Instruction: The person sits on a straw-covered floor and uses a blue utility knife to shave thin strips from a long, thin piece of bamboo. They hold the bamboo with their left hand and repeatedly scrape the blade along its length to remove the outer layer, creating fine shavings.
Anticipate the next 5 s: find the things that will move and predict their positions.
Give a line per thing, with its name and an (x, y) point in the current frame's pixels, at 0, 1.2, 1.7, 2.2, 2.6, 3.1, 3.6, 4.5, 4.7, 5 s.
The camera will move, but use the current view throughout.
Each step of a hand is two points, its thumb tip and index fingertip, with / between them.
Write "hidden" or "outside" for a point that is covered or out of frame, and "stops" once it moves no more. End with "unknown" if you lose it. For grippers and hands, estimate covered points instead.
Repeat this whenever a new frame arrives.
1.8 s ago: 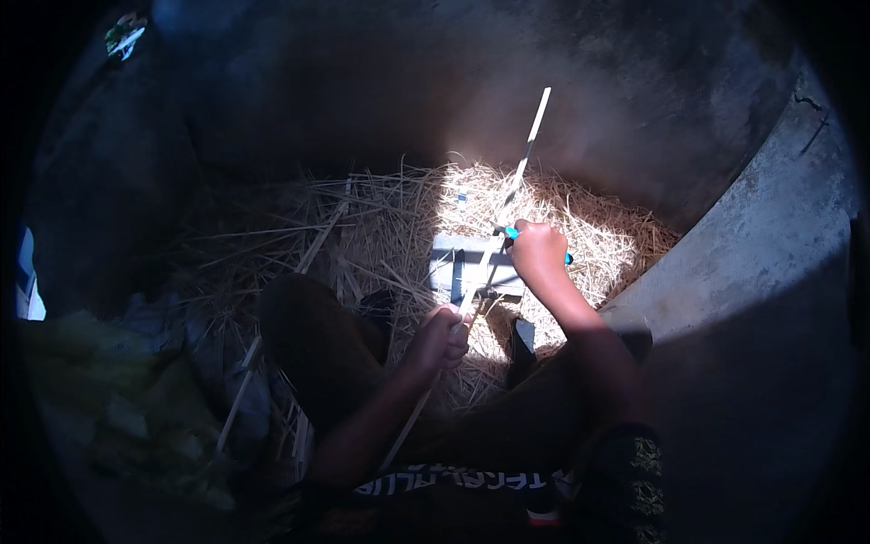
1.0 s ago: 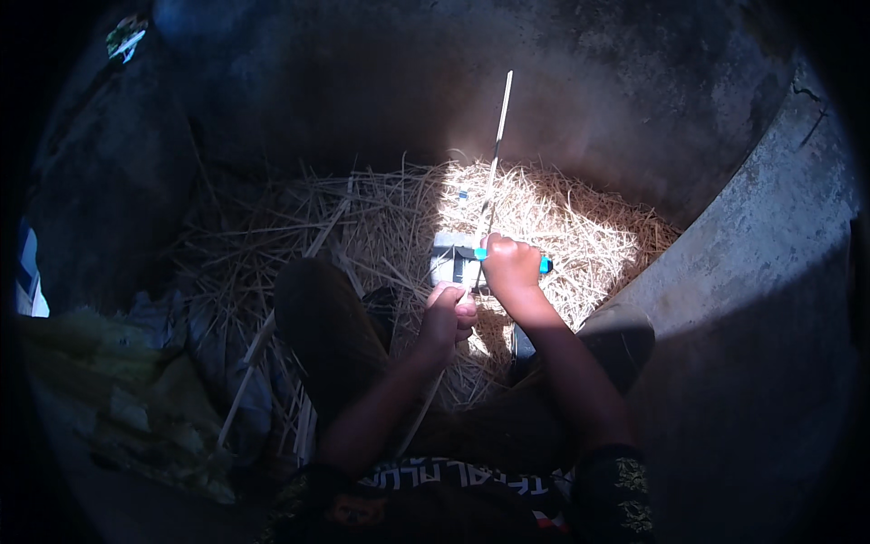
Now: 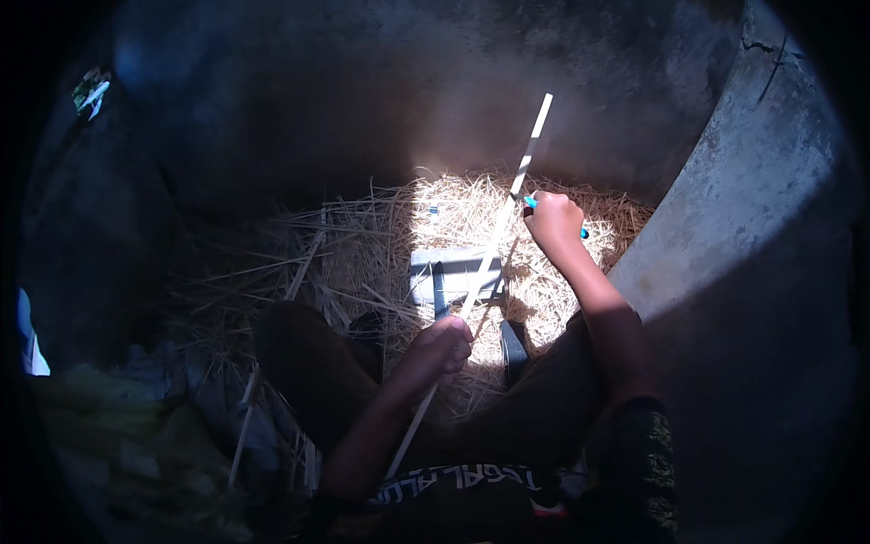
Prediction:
long thin bamboo strip: (476, 288) (478, 295) (513, 332) (422, 287) (464, 274) (464, 259) (438, 258) (455, 275) (476, 280) (472, 283)
blue utility knife: (551, 215) (562, 157) (609, 231) (524, 201) (533, 227) (545, 214) (496, 251) (496, 233) (533, 218) (524, 221)
left hand: (460, 322)/(472, 337) (454, 339)/(458, 355) (440, 414)/(438, 423) (402, 338)/(400, 349) (447, 307)/(447, 314) (440, 311)/(448, 325) (428, 301)/(440, 301) (450, 318)/(452, 340) (463, 324)/(461, 346) (460, 329)/(458, 350)
right hand: (533, 208)/(537, 205) (546, 157)/(546, 161) (596, 223)/(595, 223) (509, 171)/(500, 189) (513, 189)/(512, 201) (521, 203)/(529, 203) (476, 256)/(479, 248) (489, 223)/(490, 225) (517, 213)/(518, 213) (513, 214)/(512, 214)

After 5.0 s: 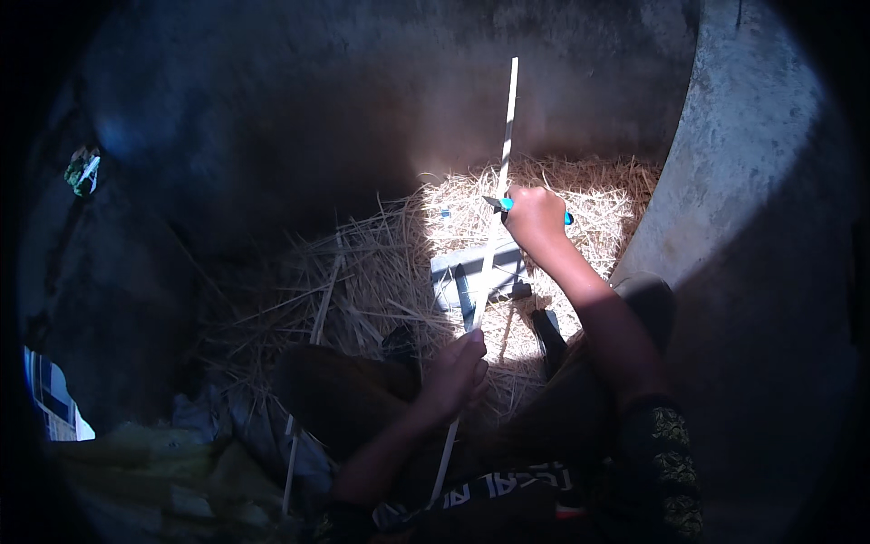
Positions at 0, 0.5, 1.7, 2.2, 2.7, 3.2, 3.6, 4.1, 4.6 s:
long thin bamboo strip: (484, 286) (497, 279) (383, 270) (372, 268) (358, 272) (332, 288) (395, 287) (382, 287) (363, 292)
blue utility knife: (529, 209) (562, 186) (473, 280) (473, 280) (489, 262) (492, 258) (469, 291) (469, 299) (480, 280)
small thin bamboo sliver: hidden hidden hidden hidden (432, 284) (403, 276) (406, 279) (408, 282) (411, 286)
left hand: (479, 334)/(480, 355) (480, 340)/(484, 361) (437, 305)/(436, 305) (431, 300)/(429, 309) (414, 299)/(415, 299) (384, 295)/(378, 285) (433, 310)/(427, 300) (422, 306)/(421, 309) (397, 298)/(400, 296)
right hand: (516, 205)/(516, 205) (543, 180)/(543, 180) (460, 302)/(459, 293) (464, 302)/(464, 291) (474, 282)/(477, 271) (479, 273)/(482, 265) (464, 302)/(464, 295) (458, 312)/(461, 302) (471, 289)/(471, 280)

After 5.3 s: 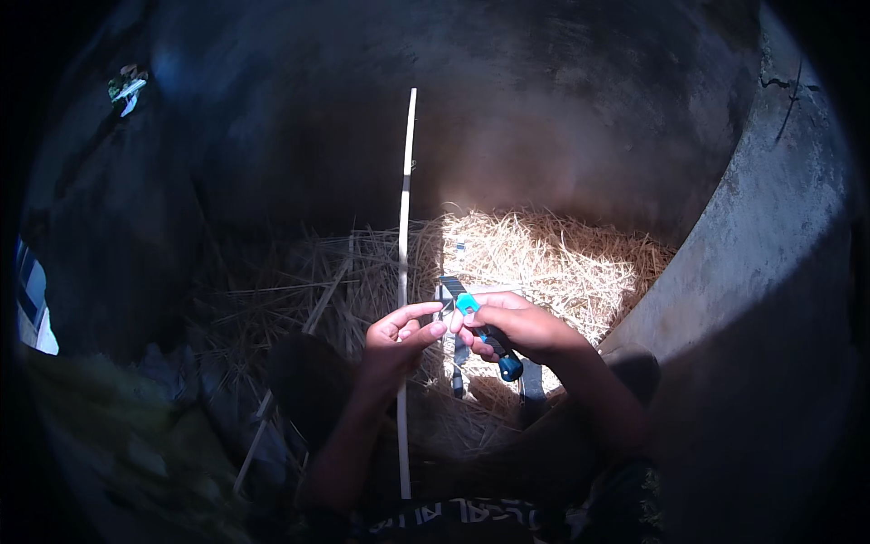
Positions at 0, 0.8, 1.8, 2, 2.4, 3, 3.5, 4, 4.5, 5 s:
long thin bamboo strip: (402, 288) (405, 242) (498, 278) (499, 282) (499, 280) (526, 277) (498, 259) (535, 268) (502, 272) (548, 267)
blue utility knife: (484, 326) (488, 326) (537, 286) (531, 280) (523, 298) (559, 275) (541, 251) (555, 290) (528, 311) (572, 268)
left hand: (438, 327)/(436, 311) (443, 323)/(441, 329) (462, 343)/(465, 364) (469, 350)/(465, 375) (469, 351)/(464, 385) (475, 362)/(467, 401) (467, 363)/(463, 406) (477, 362)/(467, 407) (465, 354)/(462, 398) (477, 366)/(461, 415)
right hand: (469, 320)/(461, 330) (471, 325)/(456, 333) (511, 272)/(492, 276) (513, 275)/(504, 273) (493, 288)/(502, 284) (538, 255)/(540, 262) (548, 211)/(551, 232) (533, 275)/(543, 277) (512, 286)/(522, 298) (554, 245)/(561, 252)

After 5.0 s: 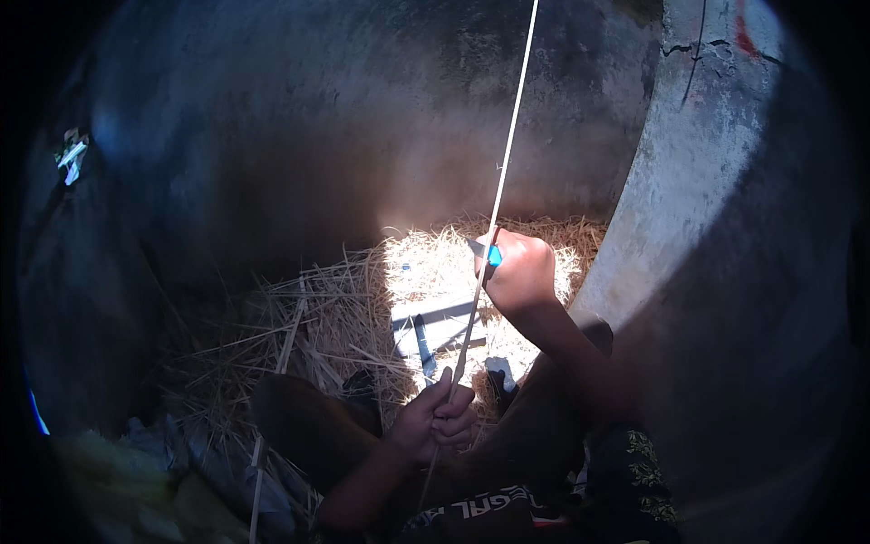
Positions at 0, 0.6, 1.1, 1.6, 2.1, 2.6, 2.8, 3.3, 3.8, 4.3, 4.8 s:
long thin bamboo strip: (484, 265) (457, 268) (443, 268) (471, 270) (454, 263) (454, 266) (449, 273) (490, 278) (507, 265) (511, 258) (501, 303)
blue utility knife: (506, 261) (481, 321) (477, 309) (494, 312) (481, 322) (526, 250) (472, 318) (540, 179) (573, 143) (586, 161) (631, 166)
left hand: (440, 368)/(437, 415) (437, 367)/(452, 394) (453, 377)/(460, 395) (452, 370)/(469, 383) (445, 369)/(458, 389) (442, 374)/(456, 387) (435, 365)/(450, 383) (468, 379)/(475, 396) (474, 387)/(475, 409) (459, 392)/(460, 418) (421, 463)/(418, 485)
right hand: (486, 245)/(493, 250) (459, 314)/(472, 316) (471, 280)/(480, 284) (476, 297)/(488, 302) (463, 305)/(473, 309) (500, 236)/(507, 239) (449, 314)/(461, 315) (519, 181)/(526, 182) (556, 137)/(558, 138) (575, 161)/(576, 161) (620, 158)/(616, 163)

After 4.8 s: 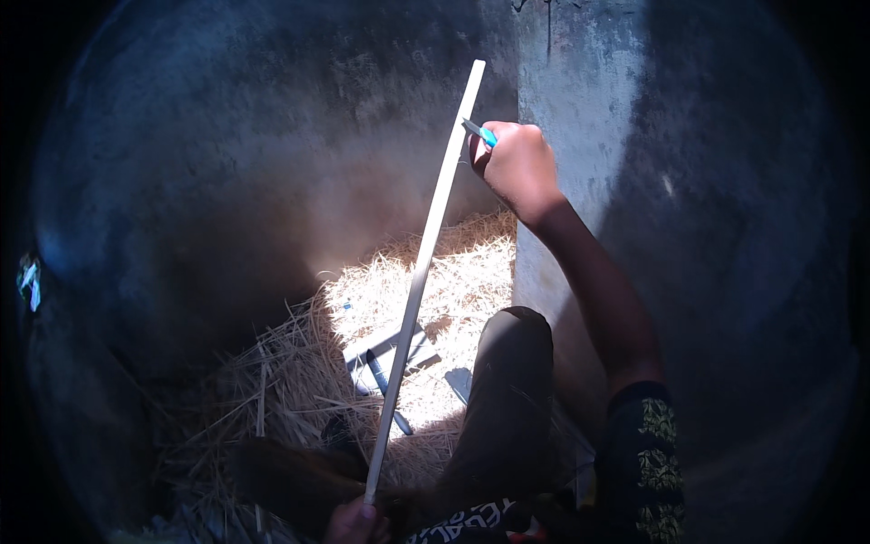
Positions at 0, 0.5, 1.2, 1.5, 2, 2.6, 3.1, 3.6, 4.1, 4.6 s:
long thin bamboo strip: (406, 333) (432, 340) (111, 393) (157, 386) (278, 374) (367, 359) (356, 367) (345, 369) (336, 367) (361, 371)
blue utility knife: (502, 147) (486, 168) (392, 283) (375, 339) (413, 319) (410, 312) (410, 306) (371, 343) (365, 326) (391, 345)
left hand: (371, 503)/(379, 523) (407, 517)/(411, 537) (73, 368)/(95, 369) (192, 360)/(199, 339) (311, 334)/(315, 317) (391, 356)/(405, 353) (363, 371)/(371, 385) (345, 372)/(358, 380) (341, 376)/(355, 386) (364, 385)/(378, 395)
right hand: (486, 144)/(485, 150) (463, 164)/(469, 167) (364, 269)/(382, 284) (344, 322)/(333, 328) (375, 296)/(387, 310) (379, 291)/(381, 299) (390, 306)/(393, 303) (355, 343)/(356, 341) (346, 321)/(352, 320) (373, 348)/(378, 341)

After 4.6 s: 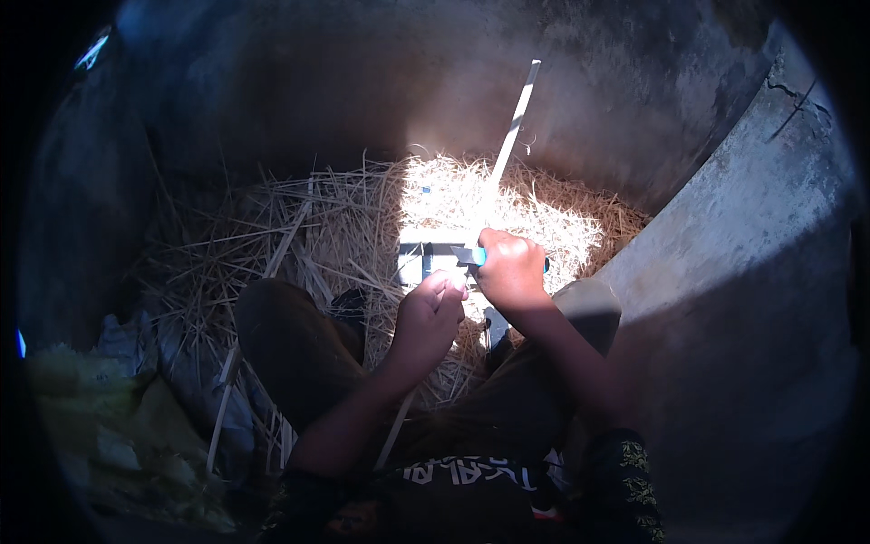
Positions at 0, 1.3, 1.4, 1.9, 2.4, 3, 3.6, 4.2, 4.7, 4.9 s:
long thin bamboo strip: (462, 269) (490, 277) (489, 277) (511, 294) (494, 283) (494, 293) (459, 277) (470, 288) (486, 299) (496, 306)
blue utility knife: (499, 260) (579, 156) (564, 184) (629, 173) (563, 219) (579, 214) (502, 247) (519, 264) (584, 170) (614, 165)
left hand: (459, 285)/(464, 302) (472, 312)/(474, 331) (478, 315)/(479, 334) (496, 330)/(492, 344) (483, 324)/(480, 335) (473, 313)/(481, 331) (447, 290)/(454, 311) (457, 319)/(461, 332) (476, 335)/(477, 349) (481, 338)/(482, 354)
right hand: (478, 251)/(488, 247) (556, 142)/(560, 144) (546, 171)/(552, 170) (612, 159)/(617, 168) (546, 208)/(553, 205) (558, 205)/(564, 205) (471, 238)/(481, 240) (496, 253)/(505, 255) (577, 161)/(578, 167) (602, 155)/(602, 158)

